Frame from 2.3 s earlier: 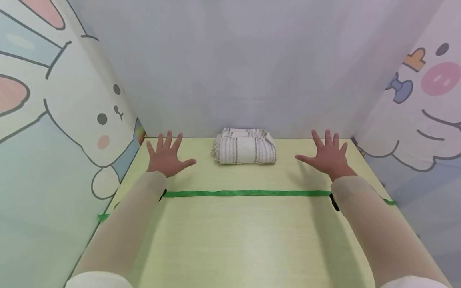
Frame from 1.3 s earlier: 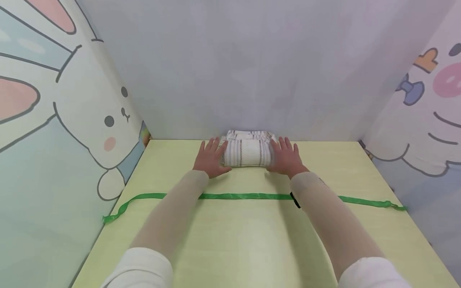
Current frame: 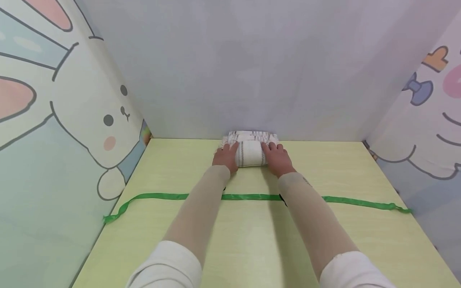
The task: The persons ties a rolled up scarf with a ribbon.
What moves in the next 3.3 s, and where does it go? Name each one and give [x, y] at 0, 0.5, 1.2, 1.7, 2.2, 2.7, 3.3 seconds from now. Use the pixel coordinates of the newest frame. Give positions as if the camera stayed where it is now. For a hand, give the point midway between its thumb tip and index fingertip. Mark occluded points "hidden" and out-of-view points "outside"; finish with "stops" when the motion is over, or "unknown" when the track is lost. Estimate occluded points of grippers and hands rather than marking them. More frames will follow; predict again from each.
rolled white striped scarf: [250, 150] [250, 151] [251, 153] [251, 154] [253, 148] [254, 147] [253, 139]
left hand: [237, 154] [237, 157] [234, 158] [234, 157] [236, 151] [239, 150] [232, 140]

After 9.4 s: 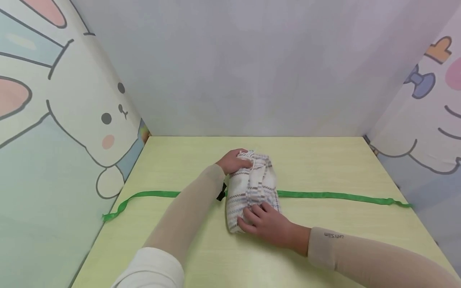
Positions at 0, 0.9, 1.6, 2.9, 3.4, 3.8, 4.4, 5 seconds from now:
green ribbon: [285, 194] [285, 194] [285, 194] [223, 193] [223, 194] [224, 191] [224, 184] [225, 179]
left hand: [252, 159] [252, 158] [235, 153] [227, 192] [222, 198] [219, 193] [221, 186] [225, 181]
right hand: [246, 225] [245, 228] [260, 193] [282, 193] [282, 198] [283, 192] [284, 185] [281, 179]

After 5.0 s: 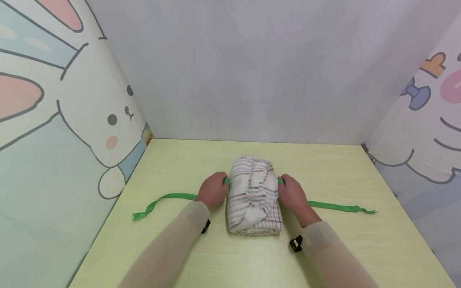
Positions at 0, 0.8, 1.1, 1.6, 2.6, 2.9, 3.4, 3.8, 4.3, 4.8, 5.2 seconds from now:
green ribbon: [227, 182] [235, 183] [234, 183] [232, 180] [229, 185] [229, 184] [231, 181] [235, 176] [266, 173] [262, 167] [255, 167]
left hand: [227, 184] [231, 185] [229, 194] [236, 188] [230, 176] [228, 173] [228, 168] [233, 163] [243, 162] [254, 163] [258, 167]
right hand: [281, 183] [282, 191] [280, 196] [278, 188] [278, 177] [284, 174] [283, 168] [277, 165] [266, 171] [258, 170] [254, 177]

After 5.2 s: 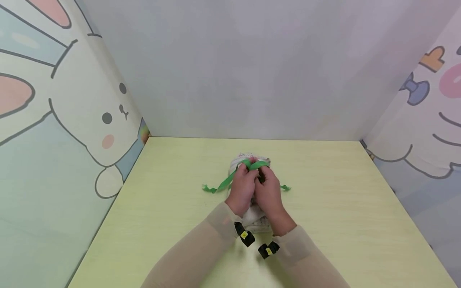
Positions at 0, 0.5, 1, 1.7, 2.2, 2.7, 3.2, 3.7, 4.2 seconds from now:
green ribbon: [254, 165] [252, 165] [249, 166] [248, 166] [251, 171] [252, 176] [251, 179] stops
left hand: [257, 164] [257, 170] [254, 171] [247, 170] [233, 169] [229, 168] [222, 168] [202, 166] [184, 176]
right hand: [253, 175] [252, 175] [252, 173] [256, 171] [265, 168] [278, 161] [293, 158] [317, 162] [325, 171]

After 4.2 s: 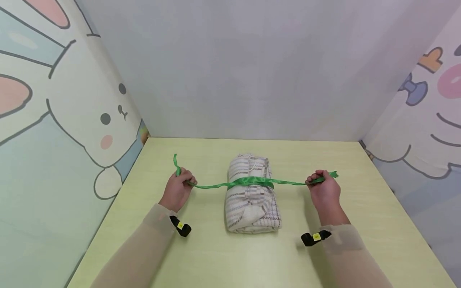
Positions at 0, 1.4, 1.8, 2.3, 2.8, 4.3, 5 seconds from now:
left hand: [185, 177] [211, 174] [230, 181] [234, 190] [230, 186] [220, 188] [216, 190]
right hand: [326, 171] [287, 178] [271, 181] [269, 184] [276, 180] [283, 187] [291, 183]

